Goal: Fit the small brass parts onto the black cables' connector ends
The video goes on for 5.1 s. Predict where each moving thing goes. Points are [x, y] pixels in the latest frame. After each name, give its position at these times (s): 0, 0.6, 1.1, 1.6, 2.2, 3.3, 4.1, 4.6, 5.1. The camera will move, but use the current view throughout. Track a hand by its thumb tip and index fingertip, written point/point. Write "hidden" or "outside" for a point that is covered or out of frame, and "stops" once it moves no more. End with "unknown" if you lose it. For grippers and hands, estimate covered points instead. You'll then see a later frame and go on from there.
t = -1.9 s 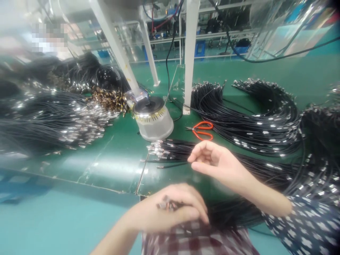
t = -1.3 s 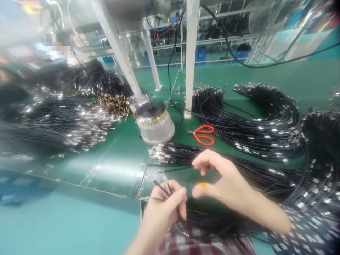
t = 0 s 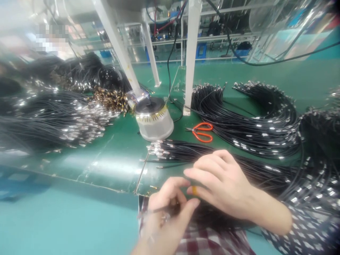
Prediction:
bunch of black cables with metal connectors: [205, 215] [201, 214] [199, 213] [206, 217] [200, 222] [203, 222] [191, 215] [193, 212] [201, 218]
small piece of amber tape: [194, 191] [194, 195] [192, 199] [198, 206] hidden [196, 207] [198, 173] [196, 173] [192, 181]
left hand: [194, 199]/[191, 190] [190, 190]/[191, 197] [185, 194]/[187, 201] [191, 202]/[197, 213] [189, 209]/[193, 217] [187, 205]/[184, 197] [177, 177]/[174, 179] [180, 175]/[180, 176] [191, 187]/[184, 193]
right hand: [193, 181]/[187, 174] [189, 189]/[186, 178] [192, 176]/[191, 189] [194, 198]/[192, 191] [197, 214]/[190, 198] [199, 211]/[194, 188] [198, 175]/[203, 174] [195, 173]/[202, 172] [190, 182]/[196, 174]

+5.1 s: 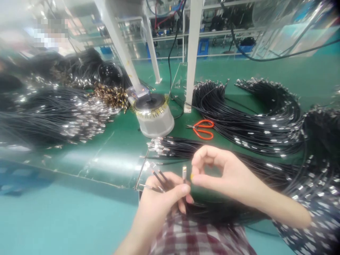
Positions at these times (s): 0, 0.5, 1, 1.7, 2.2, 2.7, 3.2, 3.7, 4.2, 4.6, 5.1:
bunch of black cables with metal connectors: [201, 213] [202, 211] [201, 211] [201, 211] [197, 207] [197, 208] [196, 207] [195, 208] [194, 209] [196, 209] [196, 211]
small piece of amber tape: [192, 177] [188, 180] [188, 178] [186, 180] [179, 176] [181, 176] [180, 175] stops
left hand: [191, 184]/[184, 189] [191, 184]/[187, 191] [191, 185]/[187, 192] [189, 183]/[186, 193] [179, 172]/[183, 186] [180, 174]/[181, 188] [182, 178]/[180, 186] [180, 177]/[180, 187] [185, 180]/[180, 186] [184, 183]/[183, 192] [183, 179]/[184, 190]
right hand: [190, 178]/[196, 171] [186, 180]/[196, 168] [189, 180]/[197, 168] [189, 182]/[193, 170] [191, 163]/[194, 163] [184, 178]/[193, 163] [181, 173]/[194, 164] [179, 171]/[194, 164] [179, 173]/[194, 168] [178, 177]/[192, 167] [178, 172]/[188, 166]

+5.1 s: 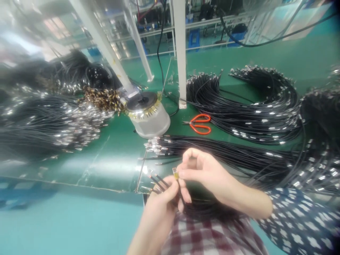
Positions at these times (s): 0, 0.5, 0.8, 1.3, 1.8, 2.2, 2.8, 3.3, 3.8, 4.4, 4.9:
small piece of amber tape: [176, 176] [176, 175] [176, 176] [180, 184] [179, 181] [177, 175] [180, 181] [180, 180] [183, 181] [174, 179] [170, 178]
left hand: [181, 178]/[184, 189] [181, 178]/[180, 189] [183, 181]/[181, 191] [185, 188]/[183, 197] [184, 184]/[183, 194] [182, 180]/[179, 190] [184, 183]/[181, 186] [183, 180]/[183, 190] [182, 179]/[183, 190] [175, 179]/[176, 191] [172, 180]/[174, 193]
right hand: [176, 172]/[186, 165] [182, 173]/[190, 165] [179, 177]/[188, 166] [179, 181]/[193, 165] [178, 178]/[190, 169] [185, 176]/[193, 168] [178, 180]/[191, 167] [179, 181]/[191, 169] [183, 184]/[192, 180] [178, 179]/[183, 171] [186, 178]/[189, 167]

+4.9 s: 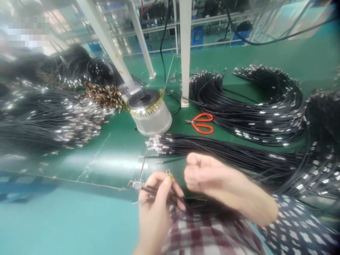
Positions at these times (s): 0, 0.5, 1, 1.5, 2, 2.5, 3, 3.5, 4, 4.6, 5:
small piece of amber tape: [171, 177] [176, 180] [176, 181] [175, 180] [175, 182] [175, 181] [176, 179] [177, 182] [178, 180] [182, 182] [180, 177]
left hand: [173, 179]/[175, 192] [176, 181]/[177, 192] [177, 183]/[179, 193] [174, 179]/[177, 190] [178, 185]/[178, 186] [180, 182]/[179, 195] [180, 184]/[180, 192] [182, 186]/[186, 193] [182, 184]/[179, 195] [182, 184]/[183, 188] [180, 180]/[180, 190]
right hand: [188, 178]/[191, 166] [181, 179]/[188, 169] [175, 181]/[185, 171] [182, 173]/[191, 168] [177, 181]/[190, 172] [178, 181]/[194, 176] [177, 174]/[195, 172] [178, 180]/[188, 170] [178, 178]/[194, 173] [184, 178]/[201, 174] [184, 174]/[199, 174]

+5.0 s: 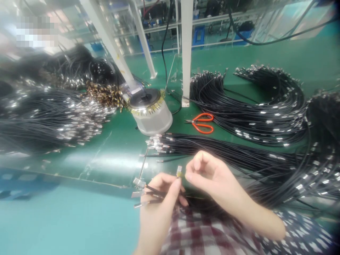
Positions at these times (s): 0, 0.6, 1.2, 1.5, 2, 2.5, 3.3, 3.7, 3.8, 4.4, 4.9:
small piece of amber tape: [180, 176] [180, 175] [177, 177] [177, 174] [179, 173] [179, 172] [181, 174] [187, 179] [187, 179] [190, 182] [177, 177]
left hand: [180, 178]/[180, 189] [180, 177]/[179, 188] [179, 179]/[177, 181] [179, 177]/[179, 174] [180, 175]/[179, 179] [180, 176]/[178, 178] [181, 178]/[180, 179] [187, 181]/[187, 183] [188, 181]/[188, 184] [189, 180]/[187, 182] [182, 177]/[180, 182]
right hand: [184, 173]/[199, 173] [192, 175]/[198, 174] [181, 176]/[189, 172] [182, 177]/[190, 170] [183, 178]/[198, 169] [182, 176]/[199, 167] [185, 178]/[204, 168] [187, 185]/[194, 168] [188, 184]/[193, 170] [194, 186]/[196, 178] [227, 188]/[209, 171]

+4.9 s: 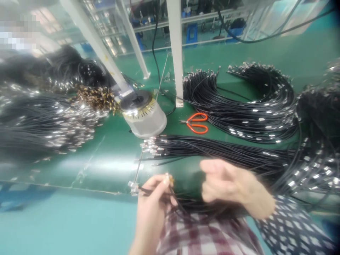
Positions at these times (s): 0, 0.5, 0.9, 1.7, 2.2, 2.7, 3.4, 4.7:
left hand: [176, 180]/[175, 185] [175, 179]/[173, 183] [176, 180]/[173, 182] [173, 178]/[171, 179] [169, 175]/[168, 178] [172, 177]/[170, 177] stops
right hand: [220, 191]/[203, 173] [181, 187]/[184, 172] [179, 187]/[187, 172] [176, 181]/[182, 172] [206, 168]/[212, 163] [177, 176]/[182, 170] [176, 178]/[184, 172] [175, 175]/[180, 168]

